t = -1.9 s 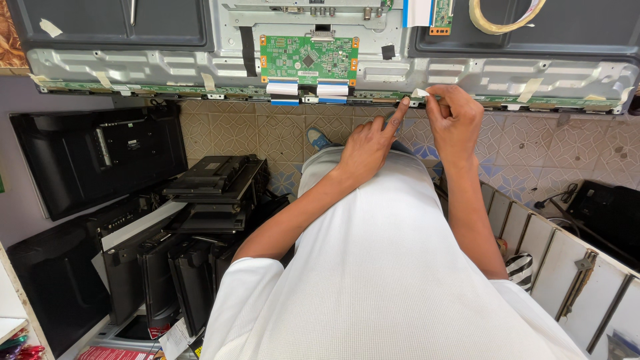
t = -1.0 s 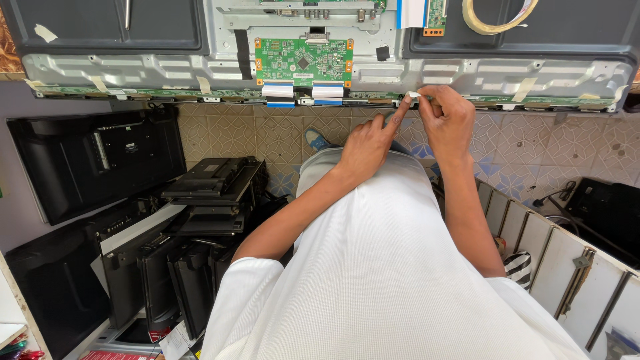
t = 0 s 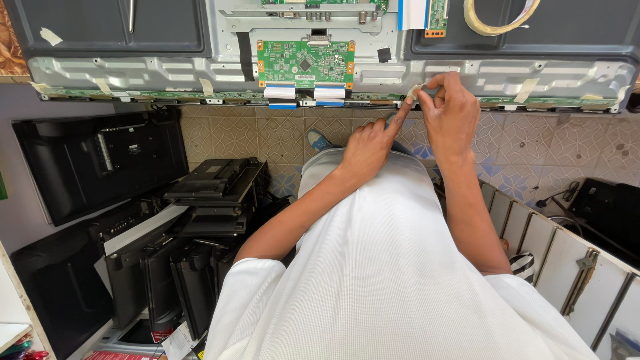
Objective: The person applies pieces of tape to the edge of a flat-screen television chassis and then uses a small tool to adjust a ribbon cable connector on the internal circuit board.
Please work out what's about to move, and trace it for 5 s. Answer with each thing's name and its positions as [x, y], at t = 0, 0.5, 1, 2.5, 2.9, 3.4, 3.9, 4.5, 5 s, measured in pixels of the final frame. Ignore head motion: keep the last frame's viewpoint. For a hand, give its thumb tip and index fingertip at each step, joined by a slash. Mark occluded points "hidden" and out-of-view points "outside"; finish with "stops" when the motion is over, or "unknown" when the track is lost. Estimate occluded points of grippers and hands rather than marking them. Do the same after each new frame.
left hand: [391, 132]/[408, 104] [381, 138]/[407, 104] [385, 136]/[406, 106] [403, 144]/[411, 111] [402, 144]/[411, 111] [404, 139]/[407, 102] stops
right hand: [419, 93]/[432, 88] [416, 85]/[431, 90] [413, 78]/[430, 88] [425, 120]/[415, 125] [411, 122]/[408, 125] [444, 131]/[469, 105] [437, 131]/[465, 103] [436, 128]/[453, 101] [435, 127]/[447, 102]

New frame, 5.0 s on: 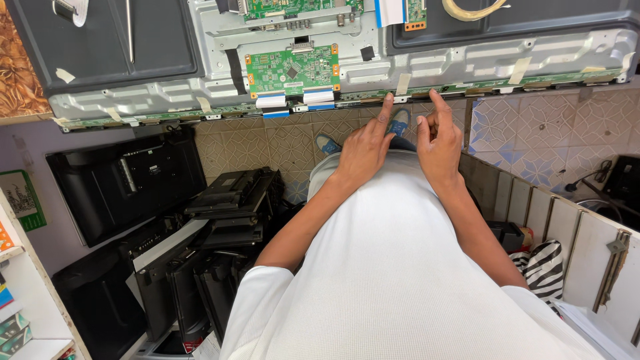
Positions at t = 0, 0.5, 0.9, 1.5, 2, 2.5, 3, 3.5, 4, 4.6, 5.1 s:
white ribbon cable with blue ends: [272, 103] [272, 103] [272, 103] [272, 103] [272, 103] [264, 104] [259, 105] [266, 106] stops
left hand: [393, 134]/[390, 99] [391, 149]/[369, 167] [358, 151]/[340, 172] [311, 148]/[312, 147] [270, 131]/[275, 124] [259, 124]/[264, 113] [246, 120]/[256, 112] [240, 116]/[254, 129] [264, 120]/[265, 125] [256, 114]/[256, 107] [252, 109]/[251, 104]
right hand: [427, 117]/[435, 92] [410, 119]/[407, 116] [370, 135]/[378, 137] [380, 153]/[369, 148] [399, 191]/[399, 191] [401, 167]/[401, 166] [281, 125]/[277, 119] [277, 111]/[274, 116] [278, 116]/[281, 118] [286, 107]/[283, 106] [283, 102]/[277, 102]

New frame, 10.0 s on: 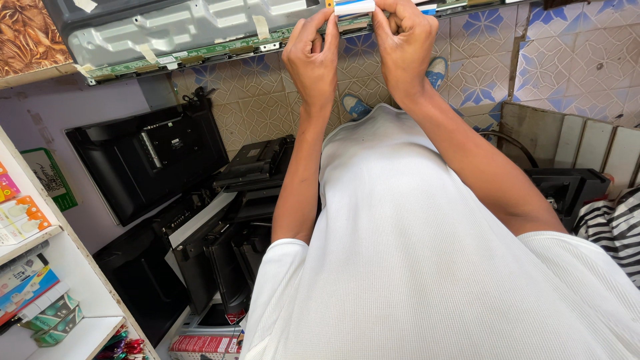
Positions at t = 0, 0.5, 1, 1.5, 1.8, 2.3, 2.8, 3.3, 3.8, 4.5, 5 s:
left hand: [332, 18]/[336, 11] [331, 17]/[334, 10] [330, 20]/[332, 11] [330, 23]/[334, 27] [328, 23]/[333, 30] [329, 22]/[333, 33] [329, 21]/[335, 34] [332, 17]/[338, 12] stops
right hand: [372, 4]/[368, 16] [374, 5]/[366, 8] [378, 12]/[371, 16] [381, 25]/[369, 3] [383, 25]/[370, 5] [382, 21]/[368, 13] [377, 14]/[383, 38] [376, 15]/[371, 20] [376, 15]/[368, 5] [378, 17]/[369, 10] [379, 19]/[372, 14]

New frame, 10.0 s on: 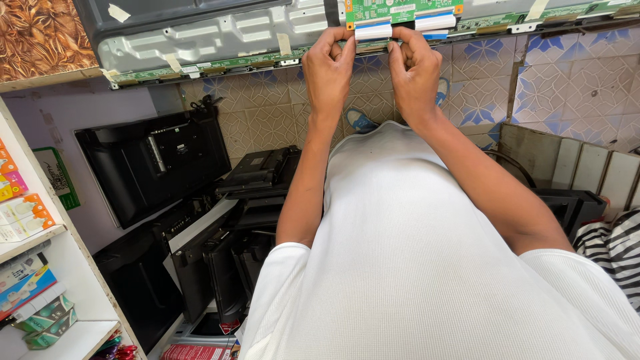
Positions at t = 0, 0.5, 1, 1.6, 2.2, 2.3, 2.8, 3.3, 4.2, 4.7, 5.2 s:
left hand: [352, 39]/[355, 37] [346, 45]/[351, 37] [345, 51]/[344, 45] [349, 58]/[344, 39] [356, 51]/[350, 38] [357, 53]/[351, 40] [372, 83]/[370, 84] [392, 98]/[390, 101] [403, 56]/[404, 51] [407, 58]/[409, 56] [405, 58]/[404, 51]
right hand: [392, 43]/[388, 38] [389, 53]/[392, 32] [391, 52]/[391, 38] [370, 42]/[350, 33] [377, 33]/[349, 23] [384, 40]/[357, 26] [453, 43]/[452, 44] [448, 36]/[448, 45] [419, 50]/[424, 45] [440, 33]/[455, 17] [439, 30]/[446, 24]

